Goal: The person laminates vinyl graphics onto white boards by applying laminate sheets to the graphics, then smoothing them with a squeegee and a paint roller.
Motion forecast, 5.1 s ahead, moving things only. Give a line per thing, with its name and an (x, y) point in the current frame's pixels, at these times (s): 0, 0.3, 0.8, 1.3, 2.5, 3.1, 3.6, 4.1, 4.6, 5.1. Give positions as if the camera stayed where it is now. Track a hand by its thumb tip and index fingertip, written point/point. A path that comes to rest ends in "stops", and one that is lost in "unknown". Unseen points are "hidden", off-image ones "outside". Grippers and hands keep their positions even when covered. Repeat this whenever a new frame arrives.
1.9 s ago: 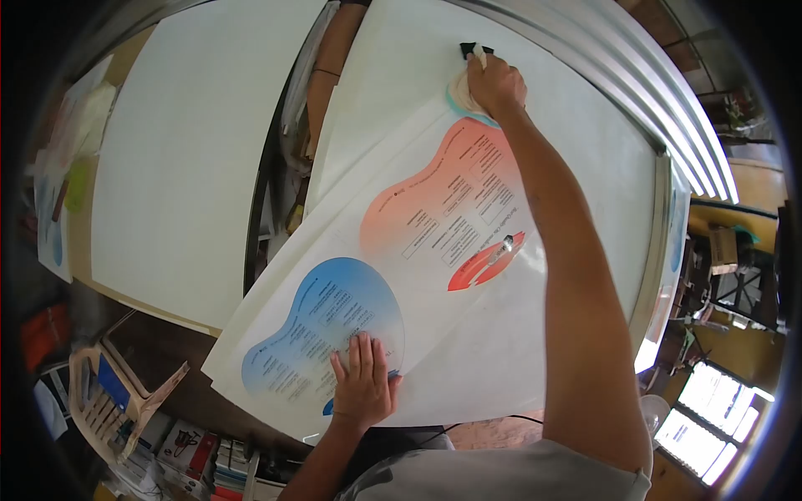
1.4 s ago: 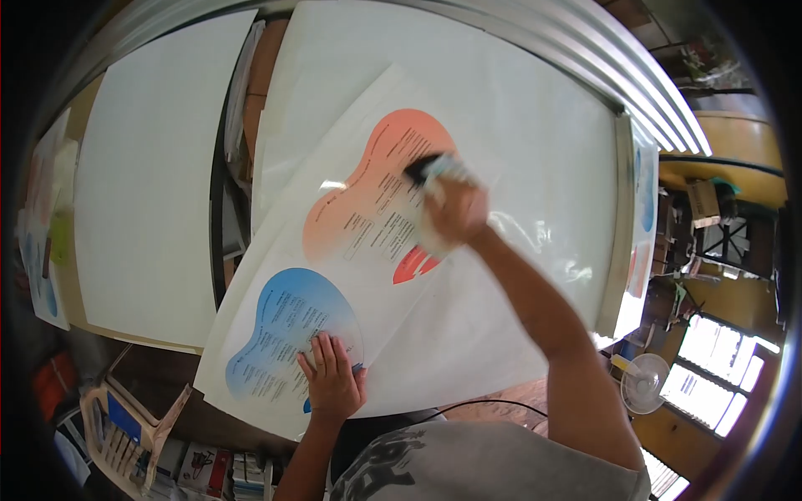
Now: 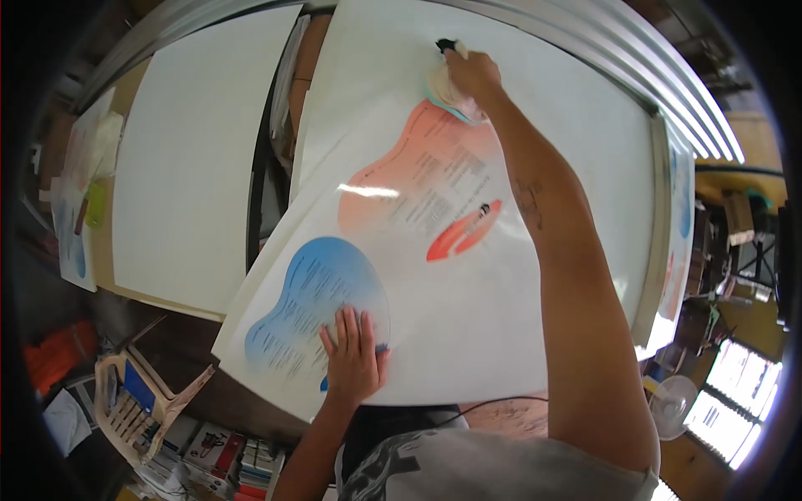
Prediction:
laminated sheet with blue and red graphics: (370, 244) (381, 251) (370, 440) (345, 255) (357, 226) (372, 230) (350, 222) (358, 233) (362, 230) (371, 238)
cloth-wrapped smoothing pad: (454, 84) (563, 284) (576, 371) (557, 349) (432, 160) (402, 53) (353, 201) (346, 81) (391, 76) (445, 175)
left hand: (387, 354)/(361, 316) (371, 418)/(360, 373) (227, 492)/(235, 449) (231, 358)/(243, 326) (343, 332)/(307, 295) (345, 337)/(313, 305) (344, 334)/(309, 296) (345, 332)/(313, 298) stops
right hand: (448, 52)/(460, 62) (592, 253)/(568, 243) (609, 357)/(595, 344) (582, 332)/(562, 331) (413, 158)/(425, 148) (384, 38)/(401, 43) (342, 210)/(350, 204) (325, 71)/(343, 69) (369, 62)/(392, 66) (433, 189)/(438, 171)

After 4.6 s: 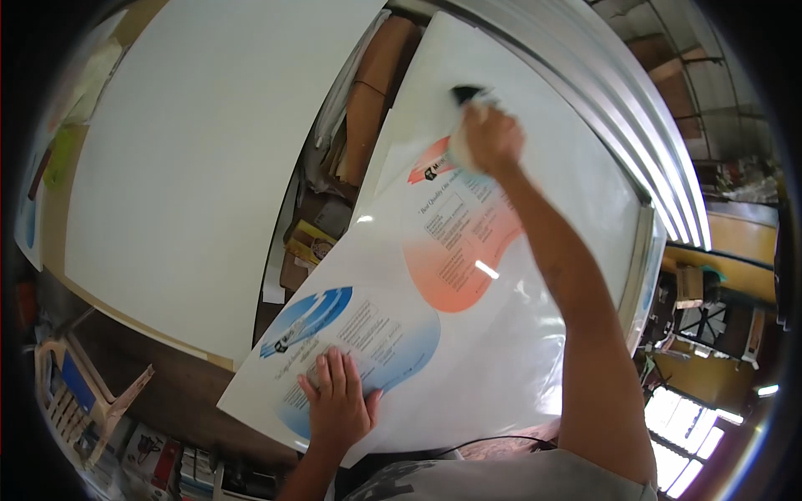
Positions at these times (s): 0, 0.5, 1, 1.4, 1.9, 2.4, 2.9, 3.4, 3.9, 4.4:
laminated sheet with blue and red graphics: (403, 286) (402, 290) (407, 279) (404, 277) (403, 280) (428, 290) hidden (529, 387) (457, 334) (441, 319)
cloth-wrapped smoothing pad: (476, 128) (498, 248) (444, 288) (454, 170) (525, 127) (595, 406) (557, 457) (535, 436) (453, 371) (580, 229)
left hand: (373, 392)/(341, 356) (371, 392)/(339, 358) (373, 389)/(339, 354) (377, 388)/(340, 354) (379, 388)/(339, 355) (245, 376)/(239, 362) unknown
right hand: (465, 105)/(476, 115) (484, 258)/(492, 241) (423, 316)/(426, 300) (439, 174)/(447, 167) (533, 101)/(529, 114) (615, 391)/(600, 398) (578, 447)/(566, 448) (548, 422)/(537, 430) (427, 383)/(434, 377) (577, 211)/(577, 216)

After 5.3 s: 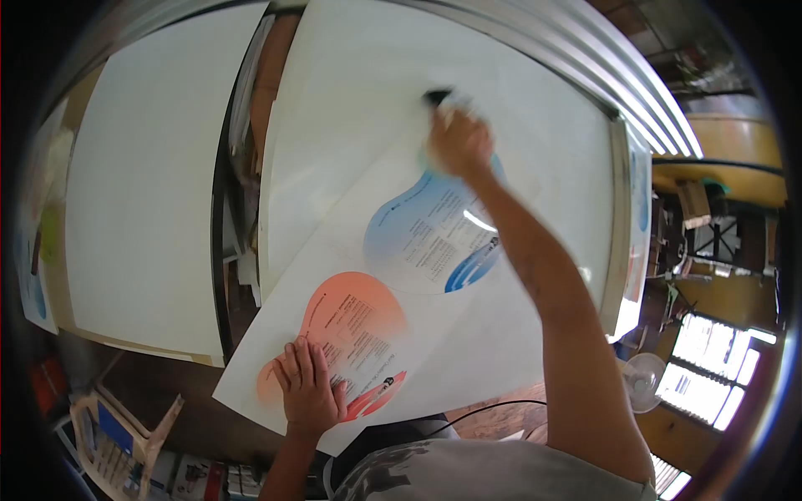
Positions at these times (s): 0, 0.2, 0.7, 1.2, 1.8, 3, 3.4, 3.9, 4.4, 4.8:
laminated sheet with blue and red graphics: (388, 282) (394, 279) (390, 274) (393, 277) (392, 292) (434, 303) (431, 275) (430, 289) (426, 285) (437, 278)
cloth-wrapped smoothing pad: (451, 128) (455, 233) (420, 226) (468, 104) (521, 365) (399, 355) (531, 197) (468, 272) (422, 244) (497, 118)
left hand: (341, 386)/(313, 347) (341, 387)/(312, 347) (341, 385)/(313, 346) (340, 383)/(312, 347) (347, 432)/(350, 405) (336, 377)/(308, 343) (329, 373)/(302, 335) (331, 375)/(307, 337) (328, 375)/(302, 338) (324, 375)/(297, 339)
right hand: (434, 116)/(451, 119) (437, 240)/(441, 224) (403, 228)/(417, 203) (456, 82)/(467, 91) (544, 344)/(531, 337) (376, 363)/(385, 353) (521, 181)/(527, 184) (452, 265)/(466, 265) (399, 236)/(409, 225) (488, 95)/(494, 102)

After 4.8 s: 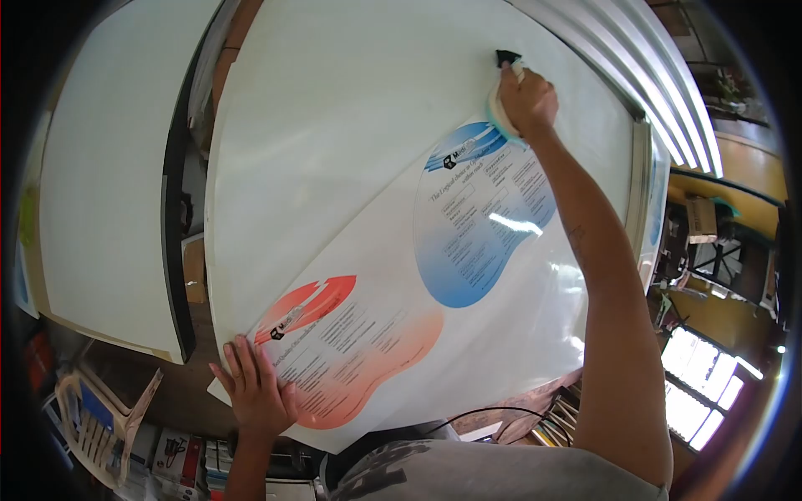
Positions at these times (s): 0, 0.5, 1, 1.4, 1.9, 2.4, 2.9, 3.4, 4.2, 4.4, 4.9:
laminated sheet with blue and red graphics: (420, 282) (418, 296) (412, 282) (396, 289) (395, 279) (405, 287) (403, 282) (414, 302) outside outside (490, 468)
cloth-wrapped smoothing pad: (513, 96) (446, 200) (497, 203) (525, 89) (550, 168) (536, 150) (525, 92) (392, 376) (562, 316) stops
left hand: (284, 384)/(253, 344) (287, 387)/(256, 348) (289, 386)/(258, 345) (285, 384)/(258, 344) (289, 385)/(259, 345) (289, 386)/(257, 346) (287, 384)/(257, 345) (294, 391)/(264, 362) outside outside (385, 492)/(384, 488)
right hand: (504, 67)/(511, 77) (427, 200)/(452, 180) (490, 197)/(496, 197) (523, 68)/(527, 74) (547, 163)/(551, 163) (528, 141)/(534, 139) (523, 70)/(526, 82) (381, 396)/(376, 385) outside outside (483, 475)/(480, 470)

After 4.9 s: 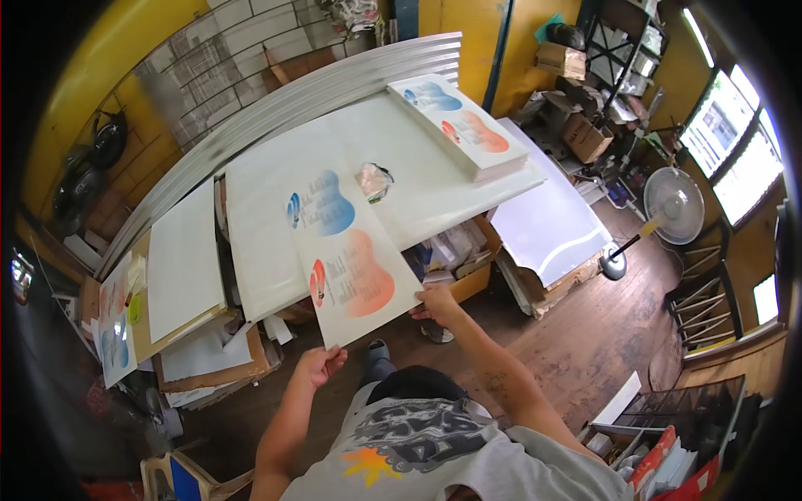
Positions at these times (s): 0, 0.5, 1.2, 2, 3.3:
laminated sheet with blue and red graphics: (342, 238) (332, 231) (345, 130) (463, 110) (463, 105)
left hand: (334, 344)/(338, 347) (341, 352)/(347, 356) (375, 269)/(385, 271) (488, 170)/(488, 177) (479, 167)/(476, 174)
right hand: (415, 291)/(412, 291) (412, 277)/(412, 282) (398, 132)/(397, 137) (496, 126)/(497, 126) (496, 117)/(495, 118)

